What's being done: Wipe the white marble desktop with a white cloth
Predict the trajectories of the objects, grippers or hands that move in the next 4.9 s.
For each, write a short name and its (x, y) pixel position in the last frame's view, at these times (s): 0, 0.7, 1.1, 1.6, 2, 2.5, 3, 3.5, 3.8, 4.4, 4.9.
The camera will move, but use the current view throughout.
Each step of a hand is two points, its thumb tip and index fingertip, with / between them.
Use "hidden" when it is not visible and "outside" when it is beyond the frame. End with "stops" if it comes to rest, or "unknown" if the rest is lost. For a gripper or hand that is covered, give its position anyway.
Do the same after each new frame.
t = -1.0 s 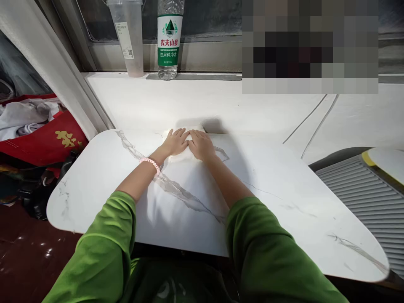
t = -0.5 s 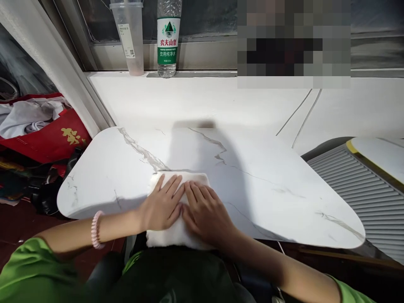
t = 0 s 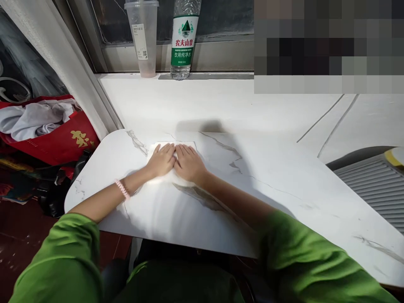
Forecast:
white cloth: (173, 163) (167, 154) (153, 190) (152, 164) (156, 145) (112, 195) (109, 162) (143, 146) (140, 177) (149, 169) (161, 147)
left hand: (172, 156)/(176, 147) (168, 149)/(170, 143) (155, 186)/(158, 173) (153, 159)/(157, 152) (155, 140)/(160, 137) (109, 187)/(117, 173) (110, 155)/(115, 149) (141, 140)/(144, 135) (141, 171)/(141, 161) (148, 165)/(151, 155) (160, 140)/(162, 135)
right hand: (176, 159)/(175, 147) (169, 153)/(171, 141) (154, 192)/(157, 171) (153, 164)/(154, 150) (156, 144)/(158, 135) (109, 193)/(112, 171) (109, 161)/(114, 148) (142, 144)/(145, 134) (143, 175)/(142, 160) (152, 168)/(150, 154) (163, 143)/(162, 133)

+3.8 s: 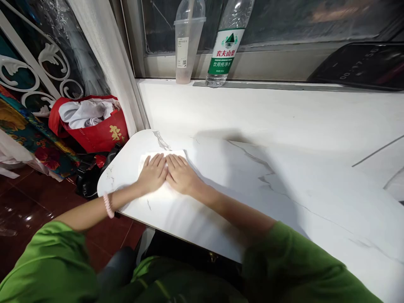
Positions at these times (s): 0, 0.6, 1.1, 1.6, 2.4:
white cloth: (163, 173) (172, 167) (186, 148) (185, 208) (201, 148)
left hand: (165, 168)/(166, 158) (172, 163)/(176, 155) (186, 141)/(188, 136) (187, 196)/(189, 181) (202, 142)/(204, 137)
right hand: (167, 172)/(167, 158) (176, 166)/(175, 154) (188, 145)/(189, 135) (188, 202)/(187, 181) (205, 146)/(205, 137)

